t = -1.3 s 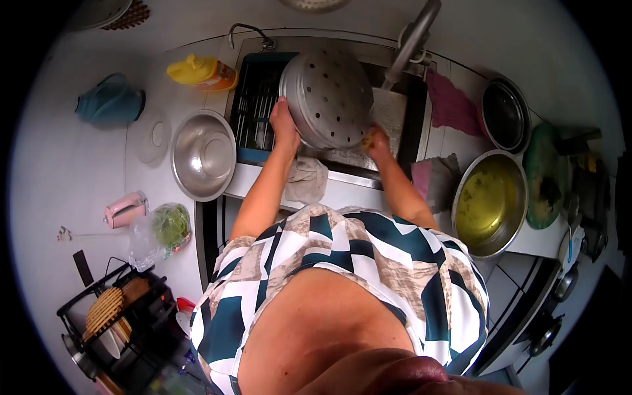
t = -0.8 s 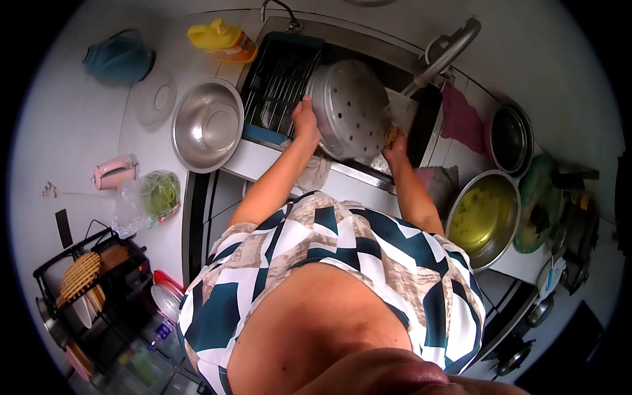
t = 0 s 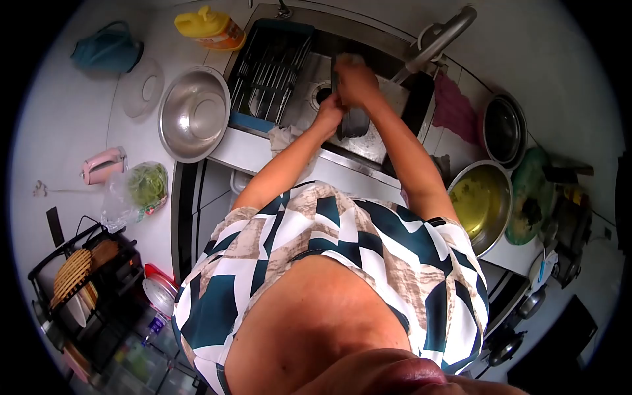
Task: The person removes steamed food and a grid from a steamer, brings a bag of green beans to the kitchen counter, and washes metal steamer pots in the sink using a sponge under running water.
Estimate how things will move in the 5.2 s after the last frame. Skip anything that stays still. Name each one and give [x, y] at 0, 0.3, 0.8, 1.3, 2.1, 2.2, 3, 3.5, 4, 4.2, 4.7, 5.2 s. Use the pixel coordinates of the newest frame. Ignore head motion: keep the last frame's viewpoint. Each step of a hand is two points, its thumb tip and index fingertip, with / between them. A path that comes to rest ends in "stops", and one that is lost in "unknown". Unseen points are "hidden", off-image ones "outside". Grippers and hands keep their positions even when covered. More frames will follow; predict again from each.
perforated metal steamer pot: [351, 97] [341, 82] [356, 86] [366, 115] [332, 93] [327, 85] [324, 110] [249, 135] [297, 139] [347, 117] [367, 65] [355, 79]
yellow-brown sponge: [347, 61] [339, 92] [369, 127] [398, 118] [363, 122] [376, 112] [411, 125] [395, 135] [324, 83] [366, 77] [365, 100] [383, 112]
left hand: [348, 104]/[349, 92] [333, 97]/[336, 87] [360, 99]/[365, 96] [346, 127]/[349, 128] [314, 99]/[319, 97] [287, 92]/[297, 90] [307, 169]/[304, 161] [247, 194]/[241, 189] [262, 182]/[260, 180] [309, 148]/[311, 151] [305, 148]/[270, 97] [333, 121]/[303, 89]
right hand: [347, 83]/[342, 70] [345, 118]/[338, 106] [380, 121]/[372, 117] [399, 102]/[393, 97] [368, 120]/[368, 103] [383, 112]/[383, 98] [422, 100]/[419, 102] [405, 110]/[400, 109] [329, 92]/[330, 64] [365, 89]/[381, 61] [383, 92]/[399, 83] [386, 98]/[386, 93]

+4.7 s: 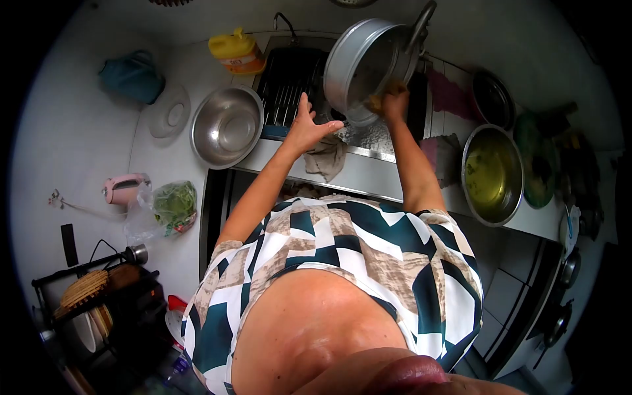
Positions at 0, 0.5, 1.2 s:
perforated metal steamer pot: [370, 71] [365, 80] [269, 78]
yellow-brown sponge: [375, 102] [392, 109] [409, 99]
left hand: [340, 125]/[301, 95] [356, 109]/[327, 88] [271, 124]/[255, 119]
right hand: [389, 91]/[399, 81] [392, 96]/[390, 93] [415, 85]/[416, 80]

